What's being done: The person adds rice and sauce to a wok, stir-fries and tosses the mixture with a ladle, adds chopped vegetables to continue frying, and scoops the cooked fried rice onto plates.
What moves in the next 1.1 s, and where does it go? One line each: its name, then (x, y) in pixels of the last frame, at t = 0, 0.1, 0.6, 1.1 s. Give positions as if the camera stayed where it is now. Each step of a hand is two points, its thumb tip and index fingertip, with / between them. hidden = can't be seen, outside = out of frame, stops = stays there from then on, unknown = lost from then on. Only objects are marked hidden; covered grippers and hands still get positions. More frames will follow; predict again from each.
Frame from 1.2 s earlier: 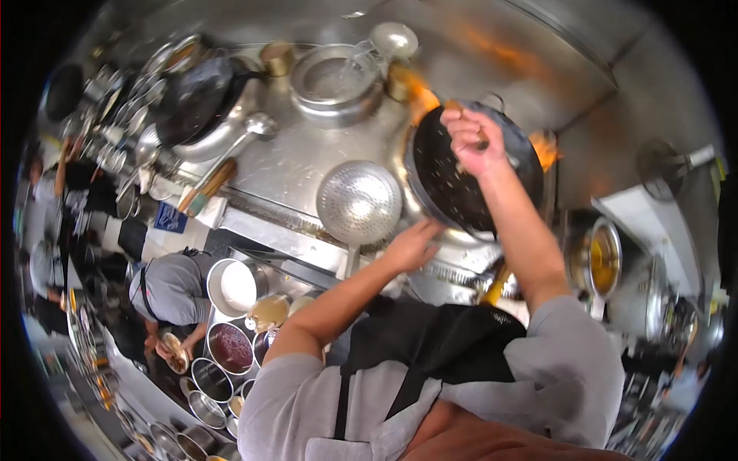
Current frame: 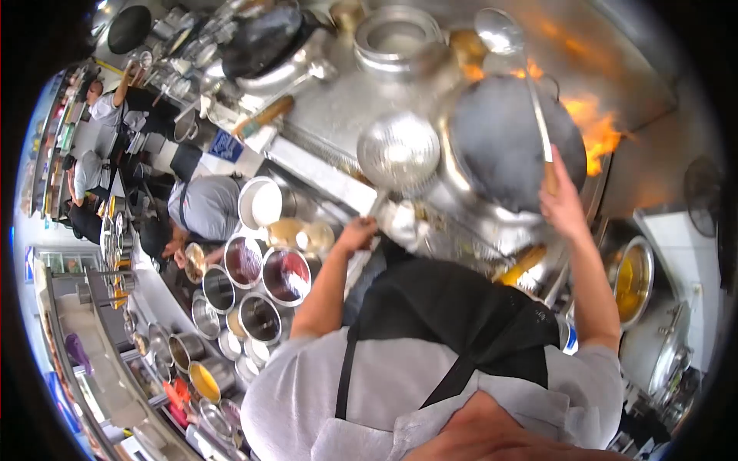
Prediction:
long-handled steel ladle: (499, 32) (441, 7) (382, 30) (434, 0)
large perforated steel skimmer: (398, 154) (393, 151) (317, 105) (402, 82)
left hand: (376, 224)/(375, 225) (370, 216)/(374, 214) (307, 211)/(305, 199) (377, 178)/(378, 168)
right hand: (544, 194)/(553, 147) (487, 139)/(494, 99) (370, 46)/(374, 46) (481, 55)/(480, 55)

